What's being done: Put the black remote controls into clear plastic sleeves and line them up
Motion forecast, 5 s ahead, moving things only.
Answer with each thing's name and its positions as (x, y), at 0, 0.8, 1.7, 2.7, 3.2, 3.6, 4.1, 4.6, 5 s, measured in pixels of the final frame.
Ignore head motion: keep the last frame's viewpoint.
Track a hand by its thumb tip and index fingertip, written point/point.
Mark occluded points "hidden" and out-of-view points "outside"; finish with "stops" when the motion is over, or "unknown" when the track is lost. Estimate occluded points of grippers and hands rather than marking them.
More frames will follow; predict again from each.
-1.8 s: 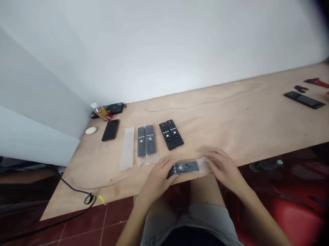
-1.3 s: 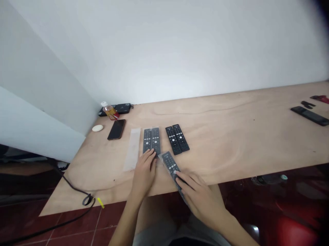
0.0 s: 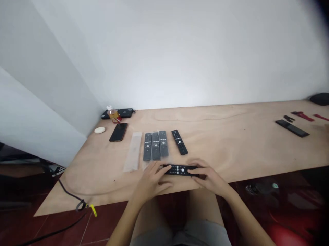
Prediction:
black remote control: (181, 170) (176, 174) (177, 174) (181, 168) (185, 175) (185, 174) (178, 174) (162, 179) (183, 176)
clear plastic sleeve: (133, 151) (133, 151) (133, 151) (137, 151) (146, 161) (143, 166) (151, 177) (164, 178) (189, 176)
left hand: (172, 182)/(172, 168) (169, 182)/(171, 170) (156, 179)/(157, 167) (133, 171)/(137, 168) (163, 175)/(166, 171) (163, 182)/(171, 172) (179, 181)/(182, 164) (181, 179)/(185, 161) (180, 184)/(185, 169)
right hand: (193, 177)/(188, 173) (185, 180)/(180, 167) (187, 177)/(182, 166) (187, 174)/(183, 161) (191, 181)/(187, 169) (191, 180)/(187, 169) (184, 179)/(178, 164) (185, 174)/(182, 159) (208, 171)/(202, 166)

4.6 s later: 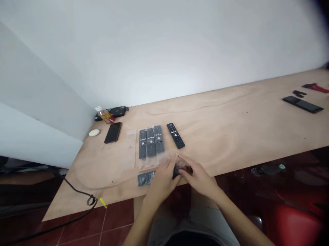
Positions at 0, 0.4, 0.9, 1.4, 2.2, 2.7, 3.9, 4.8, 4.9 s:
black remote control: (157, 177) (179, 172) (182, 167) (168, 143) stops
black remote control: (176, 135) (176, 135) (176, 135) (176, 135) (178, 138) (200, 162) (171, 169) (171, 171) (171, 172)
clear plastic sleeve: (160, 176) (185, 170) (184, 169) (168, 146) stops
left hand: (178, 174)/(180, 155) (177, 179)/(180, 164) (161, 163)/(166, 158) (162, 165)/(166, 162) (163, 165)/(166, 162) (162, 166)/(164, 164) (159, 172)/(162, 164) (155, 182)/(155, 169) (160, 181)/(161, 169)
right hand: (180, 169)/(177, 154) (204, 163)/(198, 159) (201, 183)/(186, 175) (173, 159)/(166, 152) (183, 154)/(178, 143) (209, 169)/(205, 158) (180, 171)/(175, 162) (181, 174)/(174, 165) (181, 175)/(174, 165)

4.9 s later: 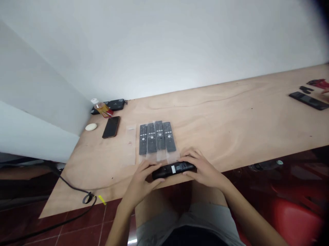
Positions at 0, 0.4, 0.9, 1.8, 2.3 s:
clear plastic sleeve: (130, 145) (130, 145) (129, 148) (136, 170) (135, 171)
left hand: (162, 178)/(163, 166) (165, 175)/(168, 165) (132, 168)/(134, 167) (156, 176)/(158, 173) (157, 180)/(164, 171)

